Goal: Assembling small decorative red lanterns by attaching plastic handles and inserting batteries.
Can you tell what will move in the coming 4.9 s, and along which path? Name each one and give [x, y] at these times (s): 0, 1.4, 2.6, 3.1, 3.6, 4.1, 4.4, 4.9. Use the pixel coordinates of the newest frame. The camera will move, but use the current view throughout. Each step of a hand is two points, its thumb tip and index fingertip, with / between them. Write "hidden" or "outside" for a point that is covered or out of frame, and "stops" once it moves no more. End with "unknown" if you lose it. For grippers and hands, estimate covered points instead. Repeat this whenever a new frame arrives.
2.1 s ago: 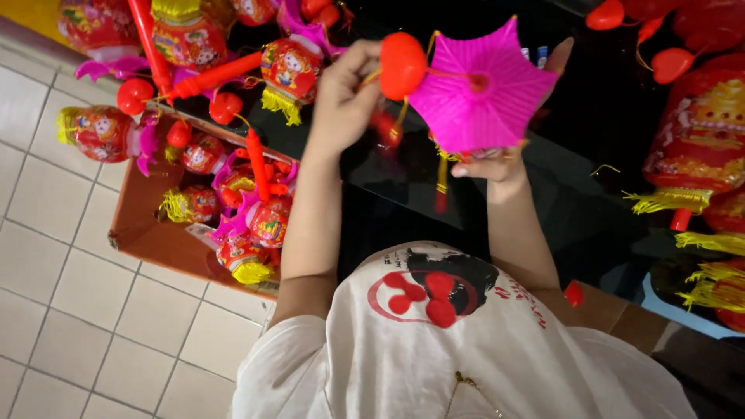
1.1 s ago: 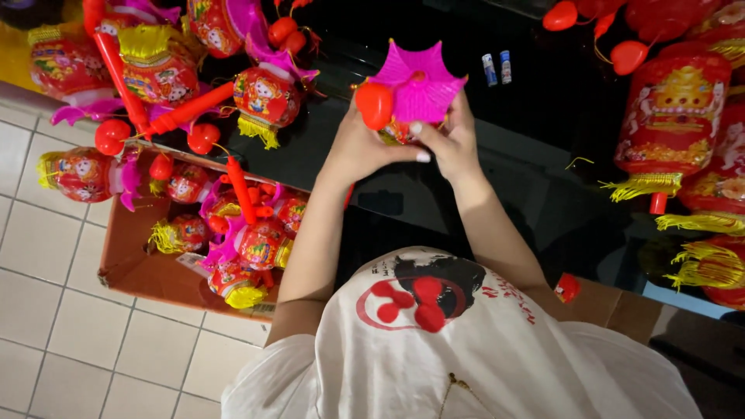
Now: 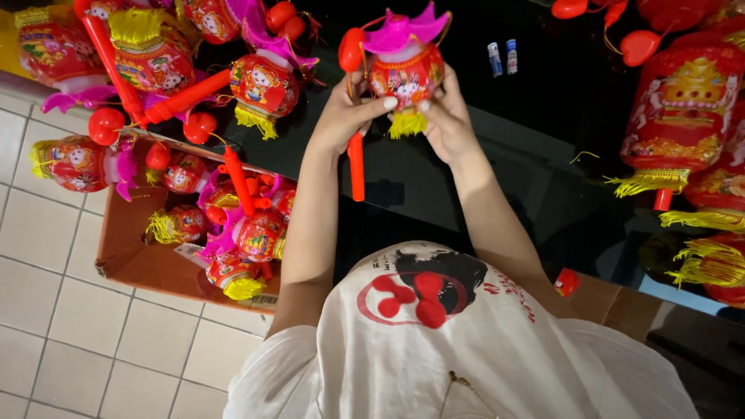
small red lantern with pink roof: [405, 72] [367, 47] [377, 74] [375, 68] [370, 65] [374, 68] [374, 69] [412, 94]
left hand: [395, 104]/[388, 62] [363, 80]/[359, 60] [371, 110]/[359, 86] [367, 101]/[357, 72] [364, 100]/[342, 88] [369, 102]/[353, 86] [369, 106]/[355, 86] [400, 143]/[375, 117]
right hand: [418, 102]/[425, 62] [386, 127]/[386, 134] [408, 143]/[387, 124] [398, 125]/[378, 132] [426, 130]/[411, 125] [400, 129]/[381, 130] [416, 137]/[402, 144] [407, 139]/[416, 75]

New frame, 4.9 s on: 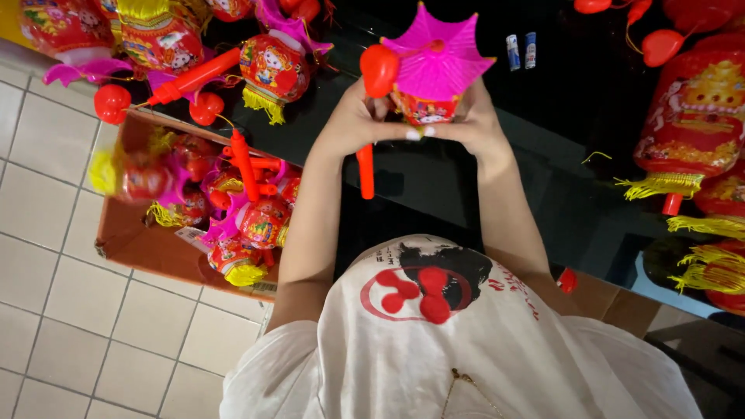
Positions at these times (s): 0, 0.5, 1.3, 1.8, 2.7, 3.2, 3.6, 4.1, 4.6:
small red lantern with pink roof: [431, 84] [488, 73] [461, 79] [462, 99] [479, 99] [470, 116] [445, 70] [434, 45] [387, 64]
red plastic handle tube: [365, 165] [361, 159] [348, 143] [328, 118] [347, 32] [396, 76] [404, 118] [492, 74] [532, 96]
left hand: [416, 134]/[391, 106] [363, 128]/[360, 135] [367, 110]/[377, 52] [325, 69]/[333, 17] [347, 88]/[335, 98] [388, 97]/[377, 78] [410, 82]/[431, 56] [508, 47]/[519, 31] [514, 63]/[529, 49]
right hand: [423, 131]/[436, 64] [442, 111]/[528, 60] [434, 121]/[462, 64] [481, 123]/[465, 78] [470, 130]/[516, 108] [497, 132]/[524, 79] [463, 85]/[444, 71] [492, 100]/[494, 85] [534, 108]/[533, 96]

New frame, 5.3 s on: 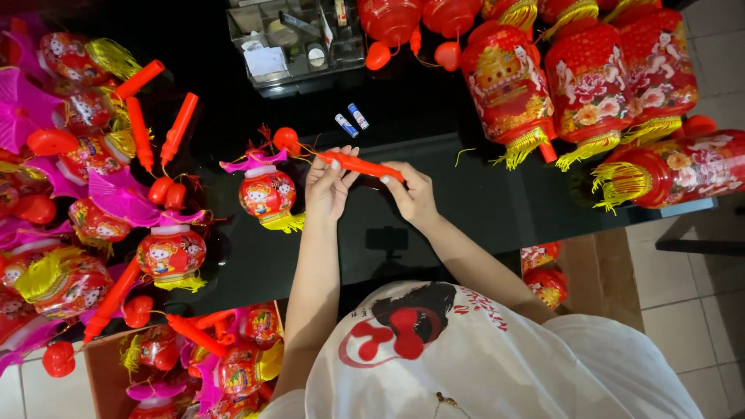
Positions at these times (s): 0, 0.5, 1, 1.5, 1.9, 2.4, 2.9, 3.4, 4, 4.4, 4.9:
red plastic handle tube: [370, 169] [368, 168] [362, 167] [361, 168] [360, 171] [328, 157] [328, 158] [340, 164] [340, 163] [340, 163] [349, 160]
blue and white battery: [346, 125] [346, 125] [346, 125] [346, 125] [346, 125] [346, 125] [342, 132] [357, 140] hidden hidden hidden
blue and white battery: [359, 116] [359, 116] [359, 116] [359, 116] [359, 116] [359, 116] [359, 116] [359, 116] [355, 112] [344, 131] [355, 143]
left hand: [338, 162]/[337, 148] [333, 161]/[334, 148] [335, 162]/[336, 148] [332, 161]/[330, 149] [325, 160]/[327, 149] [313, 151]/[322, 152] [312, 151]/[318, 155] [326, 152]/[326, 161] [325, 150]/[327, 157] [327, 150]/[326, 158] [335, 150]/[337, 149]
right hand: [385, 172]/[381, 165] [381, 179]/[382, 162] [388, 171]/[380, 160] [382, 175]/[376, 160] [375, 184]/[371, 167] [334, 192]/[330, 178] [344, 137]/[350, 132] [352, 147]/[347, 139] [348, 117]/[346, 96] [350, 130]/[350, 117] [343, 173]/[342, 151]

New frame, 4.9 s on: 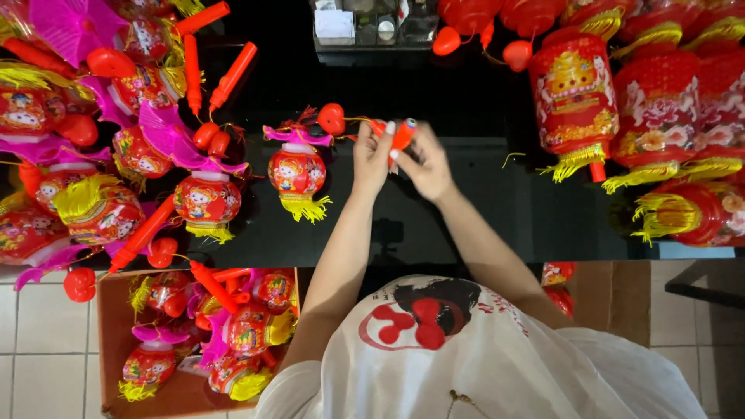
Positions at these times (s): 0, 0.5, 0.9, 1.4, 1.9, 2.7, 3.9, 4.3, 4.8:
small red lantern with pink roof: [297, 170] [297, 170] [297, 170] [297, 170] [297, 170] [297, 170] [354, 149] [369, 148] [374, 147]
red plastic handle tube: [402, 140] [407, 147] [409, 146] [402, 136] [408, 145] [406, 143] [426, 154] [430, 148] [431, 147]
left hand: [390, 127]/[391, 127] [391, 129]/[388, 109] [396, 127]/[391, 109] [394, 129]/[390, 108] [397, 133]/[391, 111] [397, 137]/[396, 113] [353, 143]/[342, 129] [355, 155]/[351, 129] [366, 164]/[355, 124]
right hand: [393, 152]/[397, 130] [401, 152]/[399, 134] [402, 149]/[405, 135] [411, 146]/[421, 128] [403, 155]/[408, 140] [410, 153]/[411, 145] [429, 142]/[417, 132] [435, 138]/[418, 141] [437, 135]/[420, 144]

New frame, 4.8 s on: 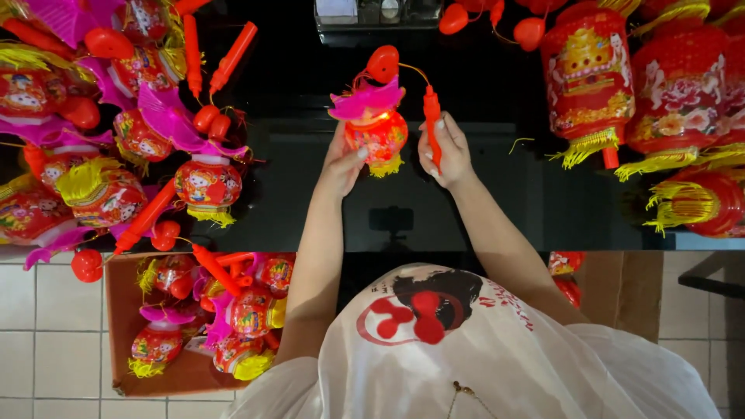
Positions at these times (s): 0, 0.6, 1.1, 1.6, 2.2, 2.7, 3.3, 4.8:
small red lantern with pink roof: [376, 132] [378, 127] [382, 129] [385, 130] [397, 178] [392, 223] [370, 166] [294, 105]
red plastic handle tube: [434, 132] [430, 137] [436, 138] [437, 133] [460, 185] [447, 172] [434, 155] [436, 151]
left hand: [367, 149]/[356, 108] [382, 166]/[361, 117] [375, 153]/[362, 114] [371, 142]/[370, 120] [401, 196]/[403, 149] [383, 204]/[407, 210] [367, 165]/[371, 145] [438, 187]/[420, 191]
right hand: [440, 119]/[423, 128] [440, 123]/[418, 125] [452, 120]/[424, 121] [454, 114]/[426, 116] [468, 189]/[448, 168] [463, 205]/[449, 210] [444, 130]/[420, 135] [442, 128]/[425, 139]

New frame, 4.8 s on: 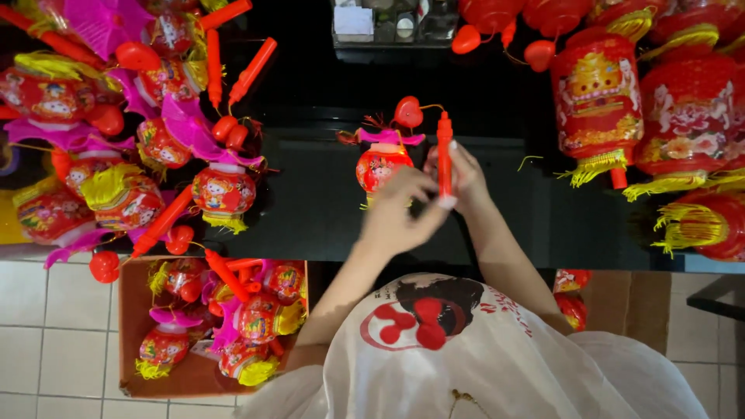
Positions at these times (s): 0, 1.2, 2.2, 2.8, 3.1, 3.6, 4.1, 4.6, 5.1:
red plastic handle tube: [445, 165] [443, 134] [442, 142] [443, 140] [439, 144] [386, 179] [476, 105] [412, 131] [423, 117]
blue and white battery: hidden hidden hidden hidden hidden hidden [396, 141] [398, 127] [412, 117]
blue and white battery: hidden hidden hidden hidden [400, 123] [386, 136] [405, 142] [403, 129] [415, 112]
left hand: [447, 201]/[428, 204] [415, 120]/[421, 109] [408, 126]/[414, 115] [405, 123]/[411, 113] [385, 115]/[401, 111] [371, 107]/[389, 108] [398, 105]/[418, 114] [384, 104]/[402, 107] [365, 105]/[383, 95]
right hand: [450, 142]/[433, 153] [449, 145]/[456, 122] [452, 149]/[449, 131] [448, 149]/[452, 138] [437, 154]/[452, 144] [392, 192]/[380, 189] [509, 94]/[503, 83] [394, 136]/[403, 112] [406, 125]/[419, 100]

